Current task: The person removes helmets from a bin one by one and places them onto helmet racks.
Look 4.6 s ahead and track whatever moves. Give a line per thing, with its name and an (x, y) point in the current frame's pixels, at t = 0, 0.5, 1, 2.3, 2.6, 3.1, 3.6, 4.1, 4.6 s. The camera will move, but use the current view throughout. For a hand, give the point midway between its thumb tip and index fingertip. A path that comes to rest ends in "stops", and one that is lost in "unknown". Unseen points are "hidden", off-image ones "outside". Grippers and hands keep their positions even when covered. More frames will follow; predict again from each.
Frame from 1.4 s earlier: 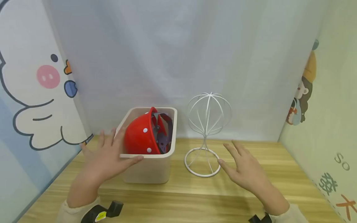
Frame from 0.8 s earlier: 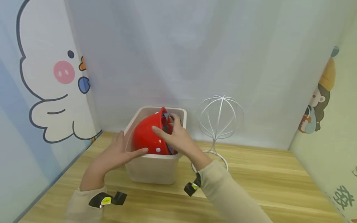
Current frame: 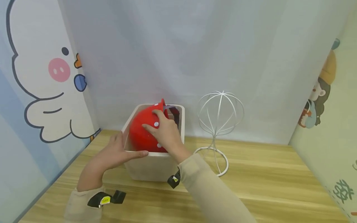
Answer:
red safety helmet: (148, 129) (155, 106) (197, 83) (218, 113) (218, 117) (220, 110) stops
right hand: (149, 117) (170, 90) (231, 76) (243, 110) (245, 111) (242, 111) (243, 112) (245, 111) (248, 116)

